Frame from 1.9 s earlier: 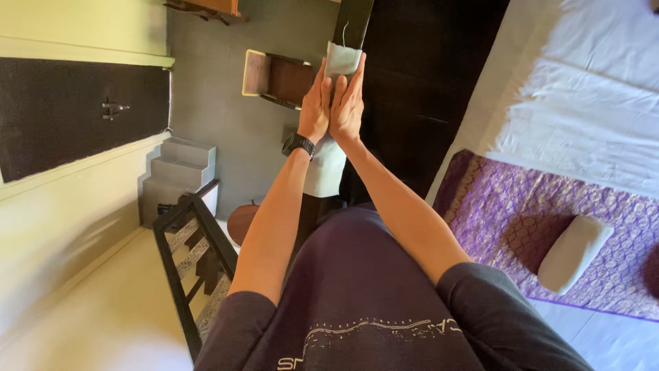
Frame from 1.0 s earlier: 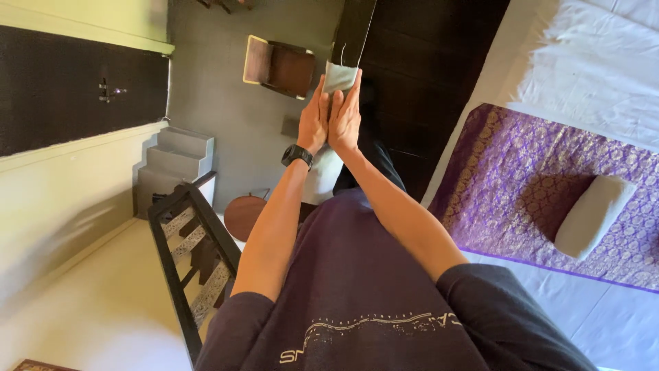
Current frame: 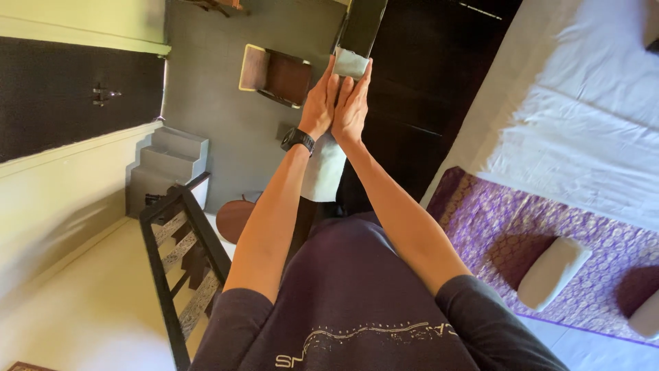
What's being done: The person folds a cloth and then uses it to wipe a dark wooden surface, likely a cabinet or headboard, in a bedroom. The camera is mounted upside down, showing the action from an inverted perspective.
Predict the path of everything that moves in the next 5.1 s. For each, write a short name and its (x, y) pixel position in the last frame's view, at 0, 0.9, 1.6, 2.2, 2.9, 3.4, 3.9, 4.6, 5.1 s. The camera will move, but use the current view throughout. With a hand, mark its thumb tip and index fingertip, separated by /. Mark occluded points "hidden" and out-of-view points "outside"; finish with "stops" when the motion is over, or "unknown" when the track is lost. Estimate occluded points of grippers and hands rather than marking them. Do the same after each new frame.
pale green cloth: (327, 150) (316, 195) (299, 254) (300, 242) (324, 160) (323, 165) (305, 228) (288, 280) (290, 272)
left hand: (336, 80)/(333, 57) (324, 131)/(318, 106) (301, 204)/(300, 180) (302, 187)/(302, 166) (331, 94)/(329, 71) (328, 98)/(328, 75) (309, 172)/(309, 148) (289, 235)/(291, 211) (290, 226)/(291, 202)
right hand: (349, 81)/(371, 61) (332, 130)/(352, 109) (309, 205)/(329, 185) (316, 190)/(335, 172) (345, 96)/(367, 77) (345, 97)/(365, 77) (320, 174)/(341, 153) (298, 237)/(317, 219) (299, 228)/(320, 210)

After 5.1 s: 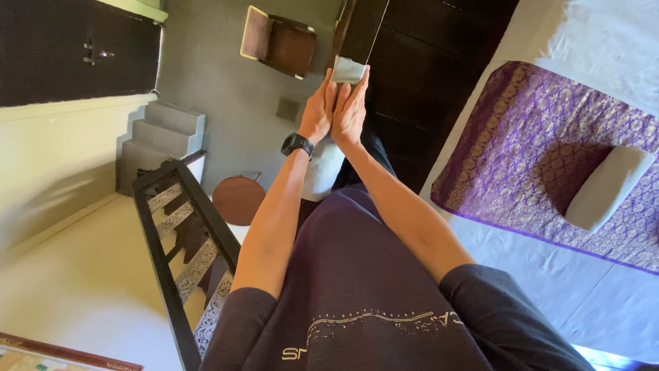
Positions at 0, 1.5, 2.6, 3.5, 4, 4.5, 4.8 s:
pale green cloth: (327, 154) (367, 25) (319, 176) (327, 151) (348, 93) (346, 90) (338, 108)
left hand: (333, 85)/(330, 67) outside (325, 113)/(323, 93) (335, 81)/(331, 62) (359, 8)/outside (355, 7)/outside (346, 29)/(341, 16)
right hand: (344, 84)/(369, 66) outside (338, 110)/(358, 90) (349, 79)/(369, 61) (374, 7)/outside (371, 3)/outside (361, 27)/(383, 8)

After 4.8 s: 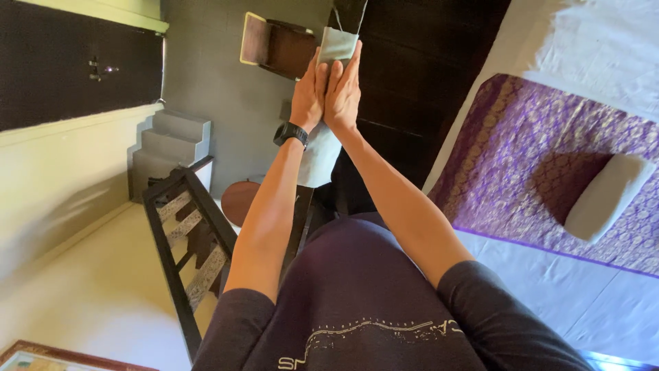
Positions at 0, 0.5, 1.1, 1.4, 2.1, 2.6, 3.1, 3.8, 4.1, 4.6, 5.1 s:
pale green cloth: (321, 139) (310, 195) (299, 244) (302, 244) (308, 206) (321, 161) (311, 198) (295, 249) (295, 247) (303, 226) (315, 184)
left hand: (324, 65)/(321, 48) (310, 133)/(308, 113) (295, 191)/(291, 177) (295, 193)/(292, 178) (305, 143)/(305, 123) (320, 88)/(319, 66) (310, 135)/(308, 114) (295, 195)/(291, 173) (295, 192)/(292, 171) (301, 169)/(297, 147) (316, 121)/(312, 98)
right hand: (338, 63)/(360, 41) (321, 134)/(343, 112) (306, 189)/(326, 168) (306, 188)/(326, 169) (320, 142)/(343, 123) (337, 85)/(360, 66) (322, 130)/(344, 112) (306, 195)/(326, 178) (304, 196)/(325, 176) (313, 167)/(334, 148) (327, 118)/(350, 98)

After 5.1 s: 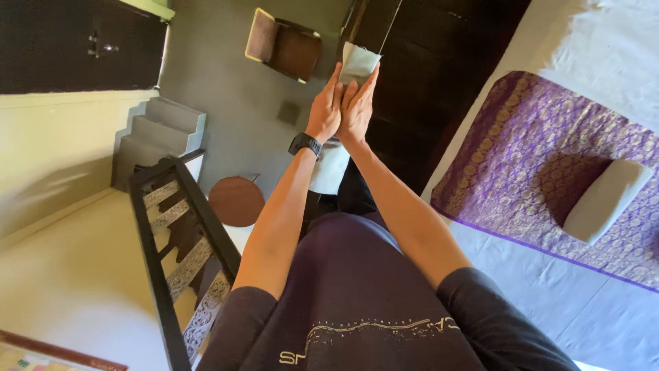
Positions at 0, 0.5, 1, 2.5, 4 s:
pale green cloth: (333, 153) (327, 166) (307, 221) (320, 188) (303, 230)
left hand: (341, 87)/(339, 64) (334, 105)/(330, 82) (311, 166)/(308, 144) (329, 127)/(324, 104) (307, 176)/(303, 154)
right hand: (353, 84)/(378, 66) (346, 100)/(370, 82) (321, 163)/(344, 145) (339, 124)/(362, 107) (315, 174)/(339, 156)

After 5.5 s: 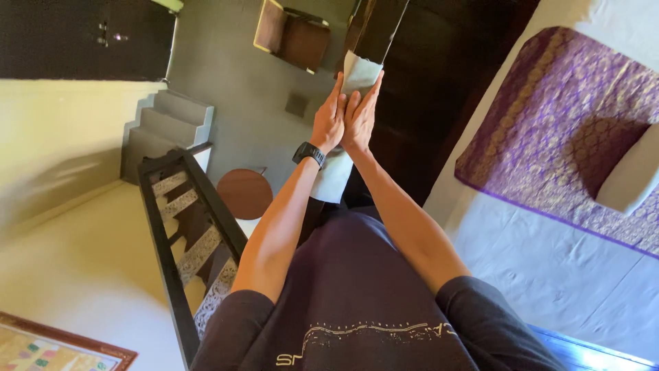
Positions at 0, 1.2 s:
right hand: (355, 92)/(382, 73) (351, 105)/(376, 86)

